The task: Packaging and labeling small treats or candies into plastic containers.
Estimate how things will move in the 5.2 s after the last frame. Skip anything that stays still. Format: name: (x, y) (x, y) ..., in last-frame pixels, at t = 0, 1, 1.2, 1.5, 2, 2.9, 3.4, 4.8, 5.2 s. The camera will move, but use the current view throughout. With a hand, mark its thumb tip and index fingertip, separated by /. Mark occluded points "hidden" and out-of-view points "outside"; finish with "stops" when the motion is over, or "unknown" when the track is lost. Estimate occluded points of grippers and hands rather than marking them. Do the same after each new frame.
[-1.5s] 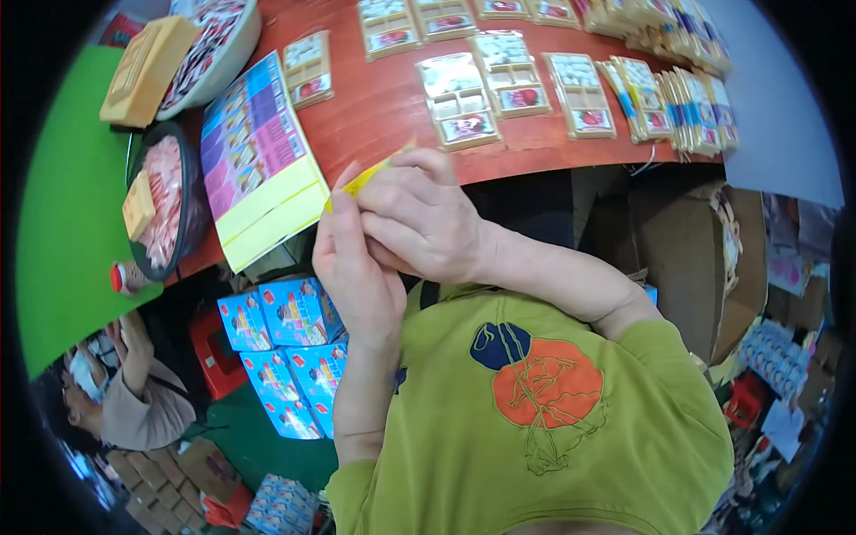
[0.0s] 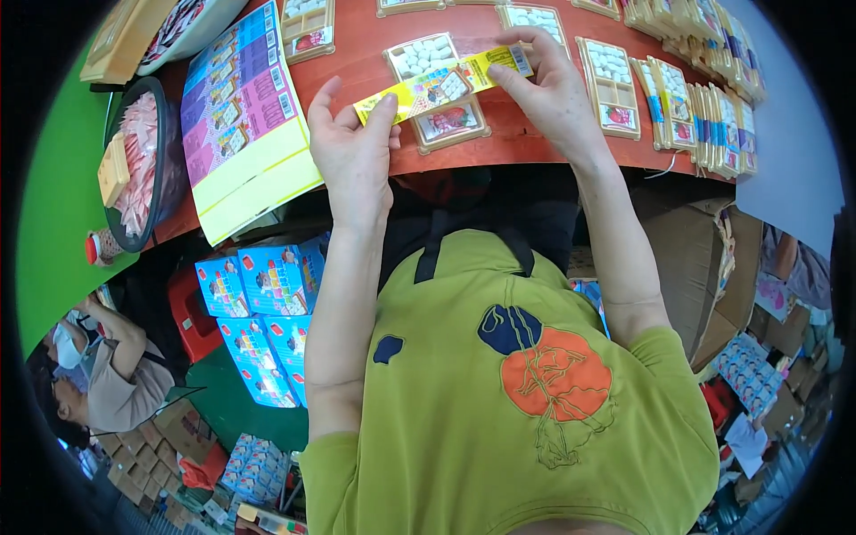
yellow label strip: (443, 84) (438, 141) (431, 169) (433, 165) (434, 166) (458, 198) (474, 250) (687, 114) hidden
beige candy tray: (437, 94) (438, 136) (433, 162) (429, 163) (432, 163) (446, 190) (493, 287) (685, 103) (674, 99)
left hand: (390, 98)/(353, 82) (389, 161)/(369, 151) (387, 205)/(380, 203) (416, 187)/(422, 180) (387, 218)/(378, 200) (439, 218)/(443, 186) (473, 290)/(488, 255) (611, 177)/(621, 123) (516, 141)/(533, 123)
right hand: (492, 69)/(496, 39) (486, 136)/(463, 117) (476, 153)/(449, 137) (475, 153)/(443, 139) (475, 150)/(443, 138) (489, 162)/(473, 134) (539, 257)/(517, 240) (670, 107)/(713, 94) (667, 93)/(690, 80)

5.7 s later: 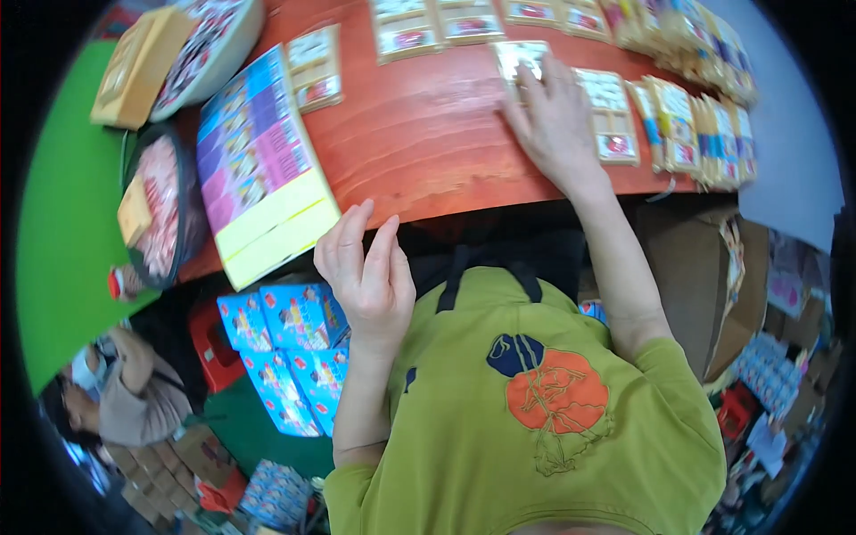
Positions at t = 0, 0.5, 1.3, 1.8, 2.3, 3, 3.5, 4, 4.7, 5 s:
pink label strip: (257, 186) (257, 186) (291, 187) (290, 172) (342, 99) (473, 185) (518, 143) (497, 117) (485, 183) (480, 206)
sheet of colorful labels: (259, 177) (273, 163) (298, 160) (300, 154) (292, 167) stops
beige candy tray: (524, 78) (504, 109) (504, 109) (504, 109) (504, 109) (504, 109) (504, 109) (504, 109) (493, 175) (480, 200)
left hand: (390, 238)/(389, 219) (244, 262)/(243, 259) (280, 236)/(279, 221) (295, 235)/(283, 219) (263, 240)/(255, 226) (384, 188)/(403, 159) (451, 137)/(457, 131) (463, 119)/(439, 115) (448, 192)/(438, 194) (447, 231)/(442, 225)
right hand: (510, 101)/(529, 66) (381, 160)/(375, 123) (284, 232)/(270, 221) (292, 228)/(288, 219) (370, 67)/(360, 68) (445, 241)/(447, 212) (562, 123)/(575, 85) (536, 94)/(543, 72) (530, 171)/(511, 156) (521, 189)/(494, 176)

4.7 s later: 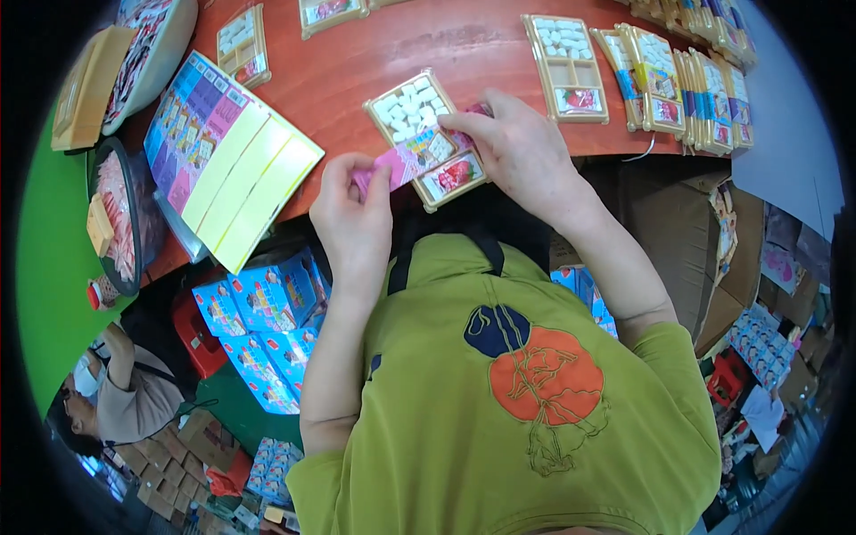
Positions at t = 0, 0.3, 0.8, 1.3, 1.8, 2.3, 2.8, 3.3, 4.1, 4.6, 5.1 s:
pink label strip: (423, 150) (422, 175) (423, 179) (441, 202) (481, 233) (470, 263) (486, 239) (610, 130) (629, 83) hidden hidden
beige candy tray: (427, 140) (415, 169) (418, 174) (432, 197) (417, 228) (462, 293) (499, 271) (592, 94) (626, 66) (653, 60) (656, 71)
beige candy tray: (566, 68) (566, 68) (566, 68) (566, 68) (566, 68) (566, 68) (566, 68) (566, 68) (566, 68) (566, 68) (469, 86)
left hand: (382, 164)/(371, 167) (388, 204)/(384, 199) (408, 196)/(408, 185) (435, 214)/(435, 200) (431, 256)/(431, 230) (467, 296)/(468, 262) (484, 257)/(476, 225) (578, 186)/(577, 115) (569, 137)/(573, 110) (545, 141)/(547, 111) (442, 188)/(434, 157)
right hand: (474, 133)/(450, 118) (465, 153)/(432, 141) (468, 158)/(435, 148) (476, 171)/(441, 165) (514, 207)/(495, 207) (510, 284)/(487, 280) (513, 252)/(501, 237) (578, 132)/(642, 74) (619, 87)/(654, 42) (630, 52)/(684, 33) (483, 75)/(466, 45)

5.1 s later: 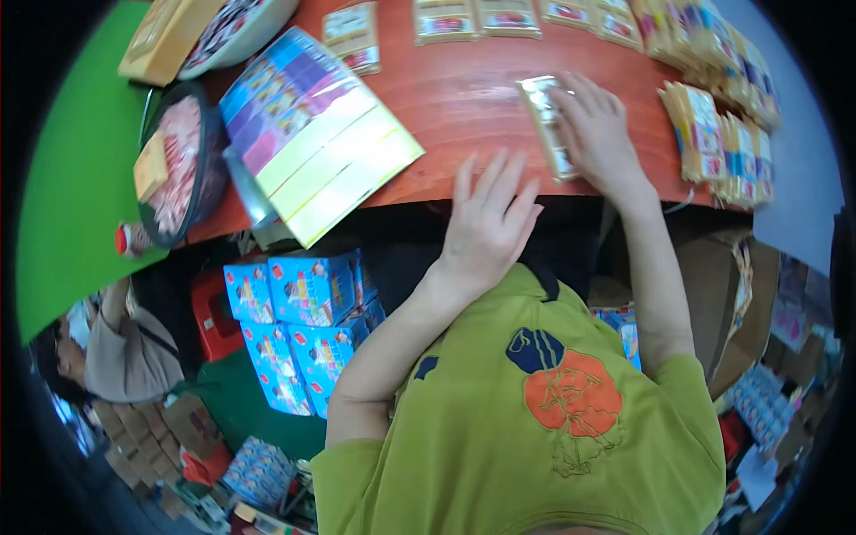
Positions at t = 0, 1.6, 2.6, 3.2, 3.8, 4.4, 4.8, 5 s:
pink label strip: (297, 116) (306, 119) (445, 120) (524, 118) (559, 131) (553, 163) (544, 200) (542, 202)
beige candy tray: (551, 126) (568, 126) (568, 126) (568, 126) (568, 126) (557, 158) (549, 188) (549, 186)
left hand: (523, 208)/(525, 179) (291, 175)/(258, 164) (384, 143)/(409, 125) (458, 115)/(485, 114) (533, 133)/(503, 114) (515, 165)/(503, 153) (495, 215)/(488, 211) (499, 203)/(496, 199)
right hand: (566, 119)/(557, 89) (290, 153)/(295, 146) (437, 196)/(420, 183) (590, 110)/(588, 75) (609, 119)/(614, 106) (584, 166)/(580, 148) (566, 203)/(579, 178) (565, 198)/(578, 175)

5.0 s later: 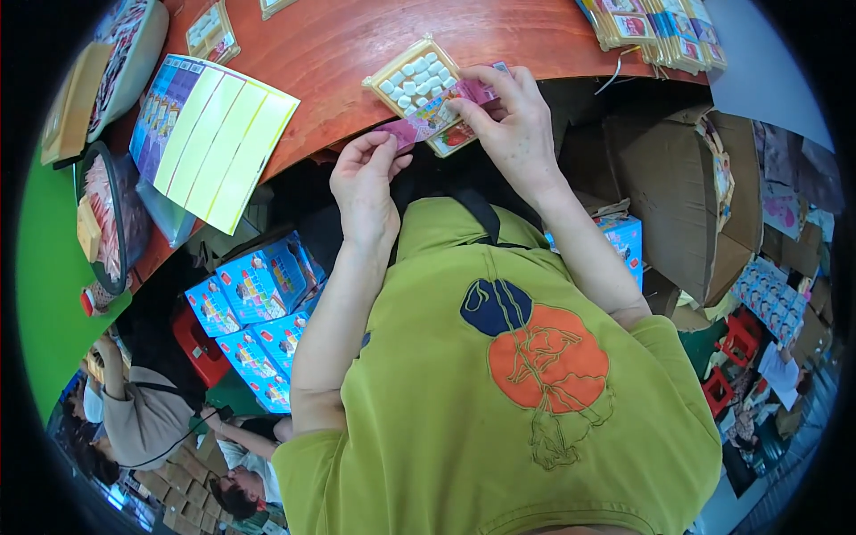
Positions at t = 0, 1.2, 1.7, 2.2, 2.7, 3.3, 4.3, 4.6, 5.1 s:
pink label strip: (435, 118) (384, 146) (418, 220) (448, 231) (443, 214) (472, 176) (465, 215) (531, 108) outside
beige candy tray: (428, 96) (362, 140) (421, 257) (451, 264) (457, 243) (459, 240) (475, 238) (422, 145) outside
left hand: (389, 135)/(386, 133) (376, 161)/(377, 137) (416, 255)/(419, 221) (437, 251)/(430, 216) (423, 225)/(418, 181) (445, 244)/(434, 196) (446, 243)/(451, 224) (428, 159)/(405, 126) (531, 25)/outside
right hand: (456, 104)/(462, 75) (425, 118)/(429, 57) (481, 195)/(460, 181) (458, 220)/(434, 191) (461, 214)/(446, 204) (463, 160)/(458, 155) (452, 198)/(446, 166) (508, 125)/(496, 64) (592, 7)/outside

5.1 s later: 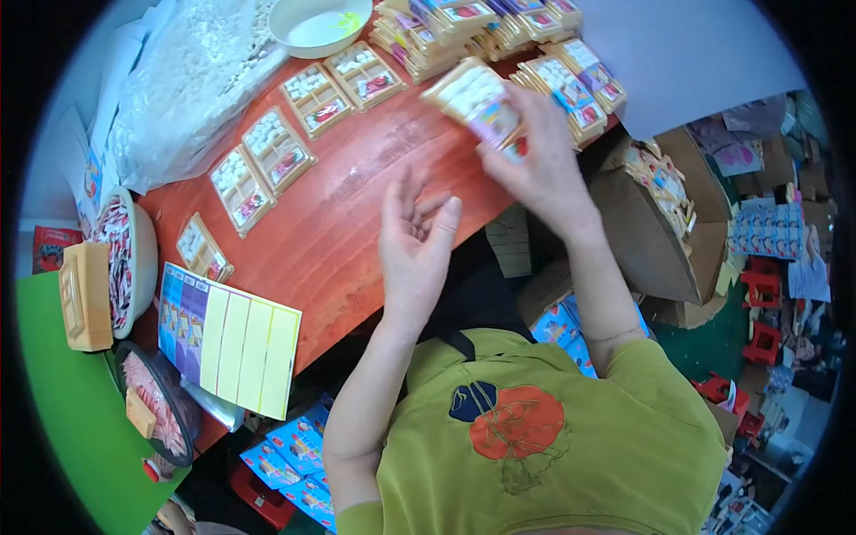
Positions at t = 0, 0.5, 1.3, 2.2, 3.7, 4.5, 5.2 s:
purple label strip: (194, 332) (194, 332) (206, 325) (228, 328) (256, 321) (236, 270) (251, 286)
sheet of colorful labels: (227, 342) (227, 342) (236, 329) (256, 333) (274, 342) (254, 349) (206, 375)
beige candy tray: (203, 249) (203, 249) (198, 247) (361, 243) stops
left hand: (449, 204)/(409, 171) (336, 272)/(321, 260) (269, 386)/(266, 391) (294, 380)/(296, 377) (267, 377)/(265, 373) (232, 380)/(231, 377) (240, 366)/(242, 341)
right hand: (492, 148)/(507, 93) (375, 172)/(358, 137) (197, 254)/(191, 239) (358, 236)/(334, 217) (271, 375)/(265, 372) (227, 270)/(228, 266) (269, 356)/(250, 358)

